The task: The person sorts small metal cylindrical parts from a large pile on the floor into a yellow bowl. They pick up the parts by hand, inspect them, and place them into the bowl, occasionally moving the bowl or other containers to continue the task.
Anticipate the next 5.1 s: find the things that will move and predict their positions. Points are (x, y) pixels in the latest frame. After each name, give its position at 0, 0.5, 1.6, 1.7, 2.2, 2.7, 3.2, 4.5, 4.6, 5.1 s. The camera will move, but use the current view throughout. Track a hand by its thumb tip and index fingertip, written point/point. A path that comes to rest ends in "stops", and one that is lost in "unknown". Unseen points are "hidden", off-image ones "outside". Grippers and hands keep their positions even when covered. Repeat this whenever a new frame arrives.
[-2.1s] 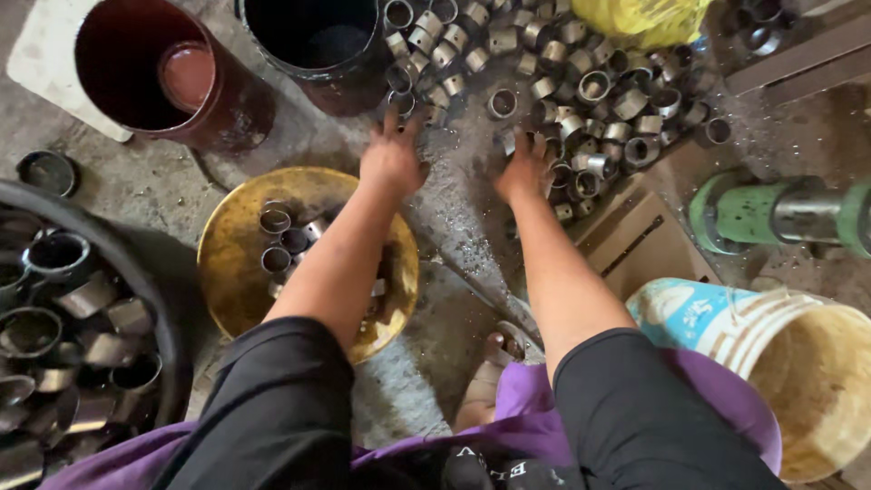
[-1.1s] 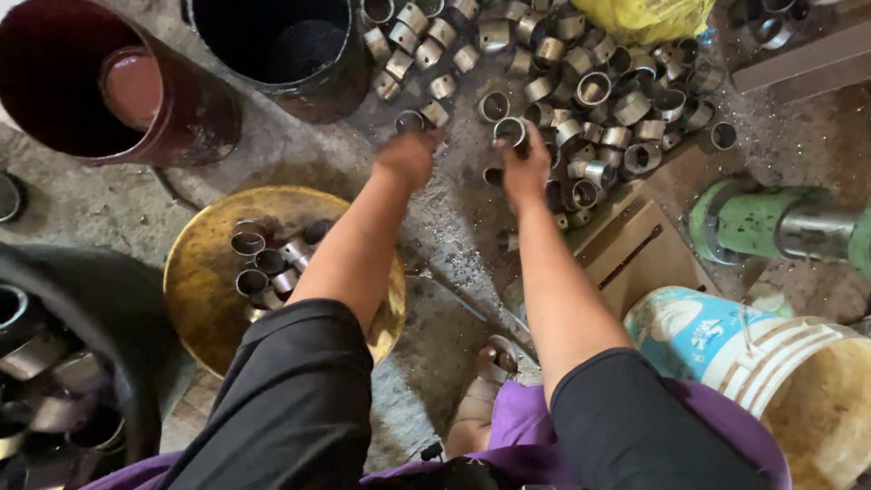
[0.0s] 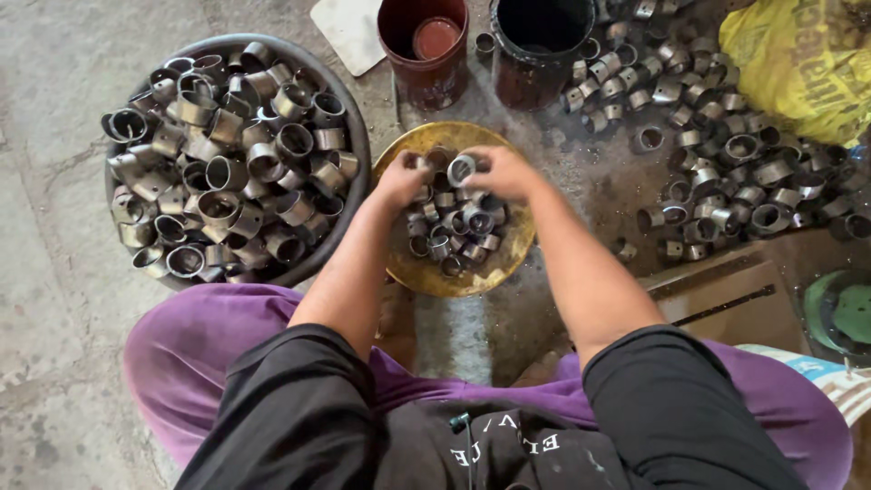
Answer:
small bunch of metal rings: hidden hidden (606, 99) (602, 100) (552, 127) (458, 159) hidden hidden hidden hidden
handful of metal rings: hidden hidden (625, 131) (625, 133) (592, 139) (501, 181) hidden hidden hidden hidden
small bunch of metal rings: hidden hidden hidden hidden hidden hidden (638, 52) (609, 79) (611, 72) (605, 121)
handful of metal rings: hidden hidden hidden hidden hidden hidden (656, 77) (647, 87) (644, 85) (630, 137)
left hand: (429, 167)/(424, 157) (445, 193)/(436, 179) (609, 121)/(620, 107) (607, 118)/(610, 113) (548, 152)/(559, 133) (460, 170)/(461, 157) (597, 153)/(606, 129) (604, 123)/(614, 107) (614, 112)/(616, 92) (591, 155)/(597, 135)
right hand: (466, 185)/(457, 160) (503, 186)/(506, 158) (620, 140)/(637, 114) (624, 144)/(638, 117) (589, 150)/(601, 122) (502, 176)/(500, 151) (626, 154)/(647, 129) (636, 100)/(651, 74) (623, 110)/(644, 84) (613, 166)/(631, 134)

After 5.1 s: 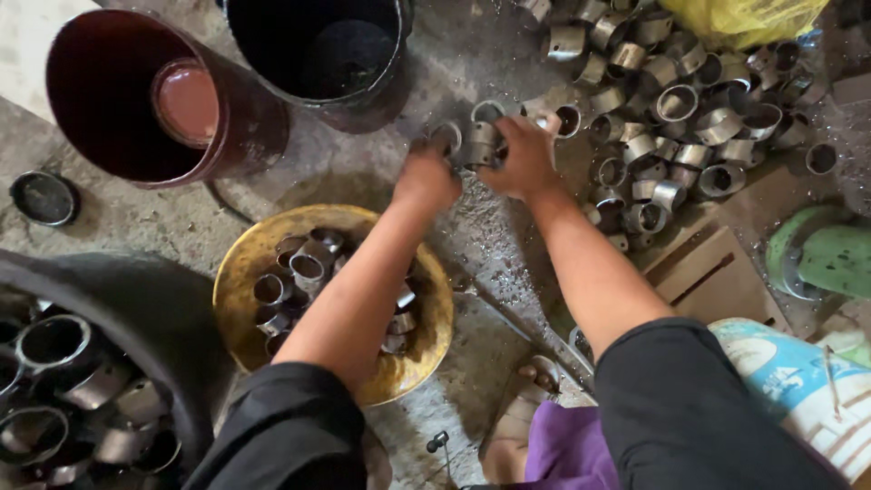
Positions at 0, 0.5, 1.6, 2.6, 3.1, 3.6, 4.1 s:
small bunch of metal rings: (444, 140) (442, 182) outside (368, 310) hidden hidden hidden
handful of metal rings: (487, 136) (569, 152) (464, 281) hidden hidden hidden hidden
small bunch of metal rings: hidden hidden hidden (501, 197) (502, 185) (500, 151) (346, 244)
handful of metal rings: hidden hidden hidden (574, 275) (598, 226) (581, 221) (449, 240)
left hand: (450, 171)/(448, 139) (444, 208)/(458, 175) outside/(453, 467) (376, 293)/(374, 279) (508, 222)/(498, 148) (504, 176)/(512, 157) (370, 306)/(348, 227)
right hand: (483, 173)/(489, 122) (617, 137)/(563, 132) (488, 258)/(448, 257) (493, 224)/(502, 214) (559, 246)/(618, 208) (569, 229)/(594, 212) (447, 252)/(453, 224)

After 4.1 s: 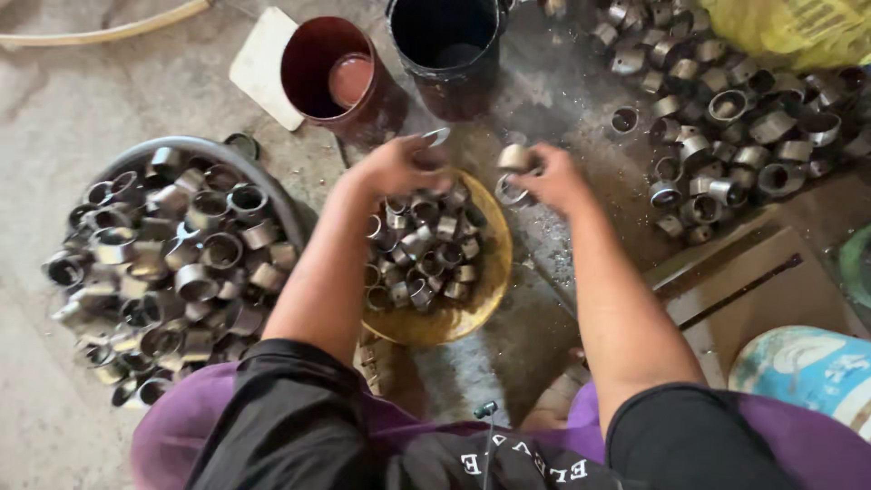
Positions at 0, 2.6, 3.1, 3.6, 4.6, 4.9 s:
shiny metal rings: hidden (422, 34) (423, 35) (425, 36) (426, 40) (412, 112)
handful of metal rings: hidden hidden hidden (476, 7) (495, 83) (454, 118)
left hand: (447, 185)/(439, 131) (421, 57)/(423, 43) (423, 51)/(428, 44) (424, 53)/(430, 45) (425, 57)/(428, 45) (410, 140)/(411, 118)
right hand: (511, 181)/(519, 161) (510, 55)/(521, 22) unknown

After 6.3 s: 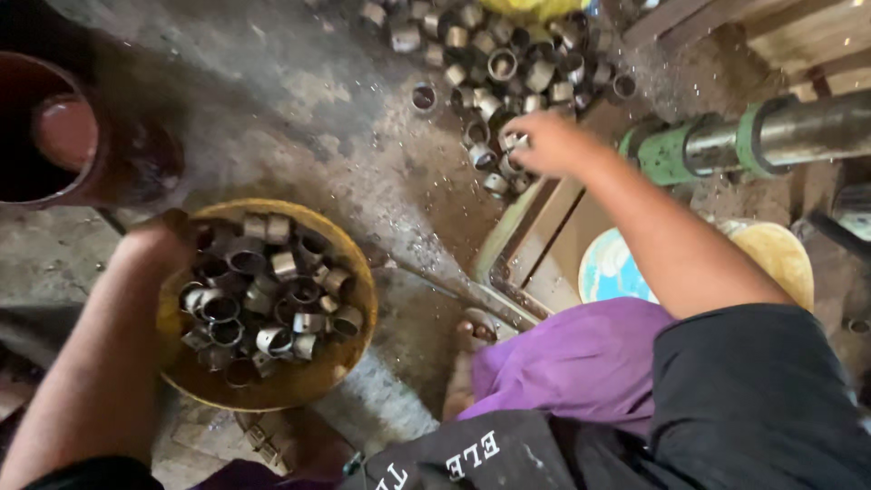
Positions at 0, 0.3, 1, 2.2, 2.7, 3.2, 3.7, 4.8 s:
yellow bowl: (263, 304) (262, 274) (299, 216) (285, 145) stops
metal ring: (517, 142) (564, 124) (546, 108) hidden hidden hidden hidden hidden
small bunch of metal rings: hidden hidden hidden hidden (447, 70) (467, 84) (458, 85) (499, 110)
handful of metal rings: hidden hidden hidden hidden (485, 103) (510, 126) (546, 130) (589, 117)
left hand: (208, 245)/(196, 225) (230, 185)/(218, 174) (262, 129)/(260, 116) (283, 103)/(282, 86) (426, 104)/(450, 80) (436, 110)/(472, 84) (455, 112)/(454, 91) (477, 156)/(502, 146)
right hand: (513, 155)/(502, 134) (563, 138)/(567, 110) (541, 123)/(537, 104) (456, 59)/(489, 2) (482, 127)/(486, 85) (517, 134)/(516, 118) (561, 141)/(551, 127) (621, 135)/(597, 115)

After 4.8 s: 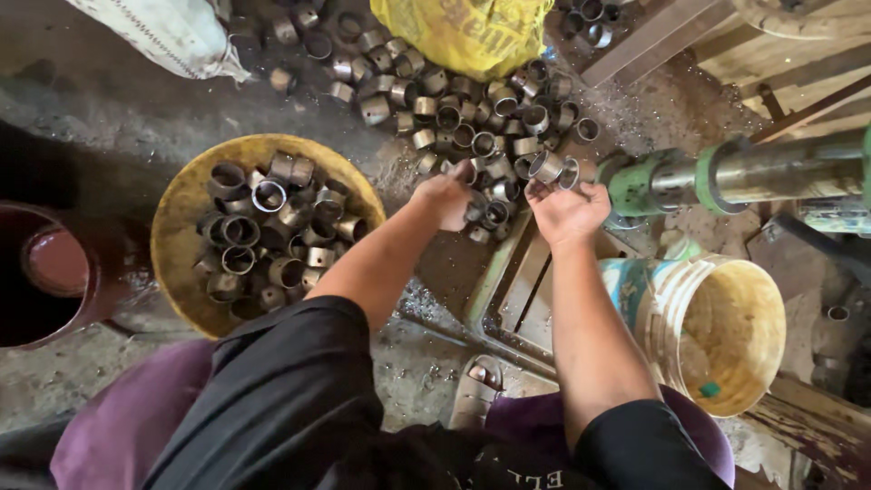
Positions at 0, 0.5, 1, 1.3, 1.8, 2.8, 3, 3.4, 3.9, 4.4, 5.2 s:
small bunch of metal rings: (464, 174) (434, 202) (303, 320) (315, 310) hidden hidden hidden hidden hidden hidden hidden
handful of metal rings: (553, 170) (505, 171) (339, 295) (354, 287) hidden hidden hidden hidden hidden hidden hidden
small bunch of metal rings: hidden hidden hidden hidden (443, 210) (429, 212) (429, 213) (452, 221) (431, 185) (328, 209) (236, 244)
handful of metal rings: hidden hidden hidden hidden (465, 221) (472, 215) (478, 219) (513, 249) (472, 238) (468, 270) (275, 262)
left hand: (451, 221)/(475, 205) (439, 216)/(436, 194) (290, 349)/(301, 322) (322, 303)/(326, 282) (431, 243)/(440, 217) (421, 225)/(419, 215) (426, 225)/(422, 217) (442, 244)/(462, 227) (422, 201)/(425, 192) (316, 234)/(320, 210) (216, 255)/(210, 250)
right hand: (588, 182)/(560, 164) (524, 176)/(511, 163) (358, 320)/(318, 277) (365, 273)/(352, 250) (465, 237)/(474, 193) (457, 234)/(461, 209) (480, 224)/(479, 202) (502, 241)/(490, 240) (477, 238)/(487, 233) (477, 268)/(480, 263) (286, 279)/(256, 238)

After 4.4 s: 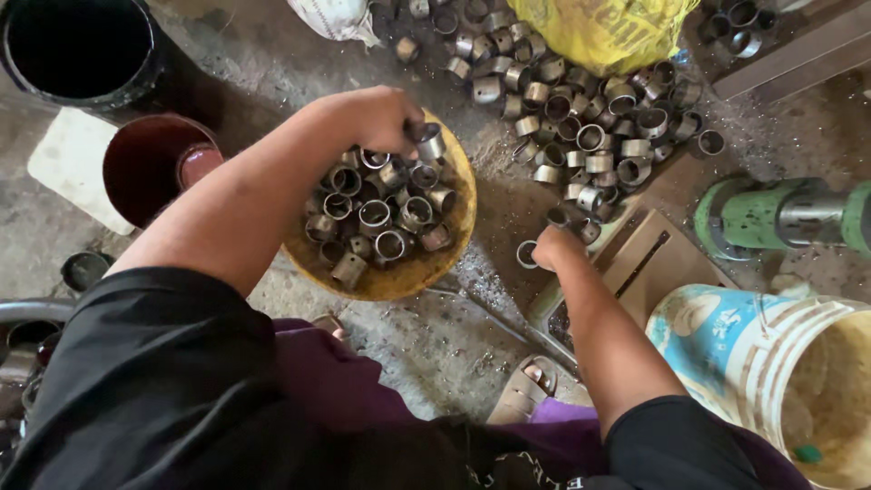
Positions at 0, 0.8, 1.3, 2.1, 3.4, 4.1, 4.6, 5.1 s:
small bunch of metal rings: (427, 140) (330, 163) hidden hidden hidden hidden hidden hidden
handful of metal rings: (533, 250) (365, 181) hidden hidden hidden hidden hidden hidden
small bunch of metal rings: hidden (547, 229) (550, 228) (555, 227) (561, 213) (463, 154) (345, 192) (340, 219)
handful of metal rings: hidden hidden hidden (580, 188) (634, 205) (567, 257) (375, 148) (389, 148)
left hand: (411, 160)/(419, 140) (312, 168)/(307, 163) (304, 128)/(302, 116) (545, 246)/(546, 241) (537, 242)/(543, 237) (446, 186)/(451, 166) (349, 231)/(350, 216) (333, 255)/(334, 243)
right hand: (543, 249)/(548, 246) (370, 200)/(354, 155) (618, 178)/(626, 171) (561, 209)/(575, 176) (667, 189)/(648, 178) (552, 254)/(560, 250) (370, 171)/(370, 154) (384, 176)/(385, 146)

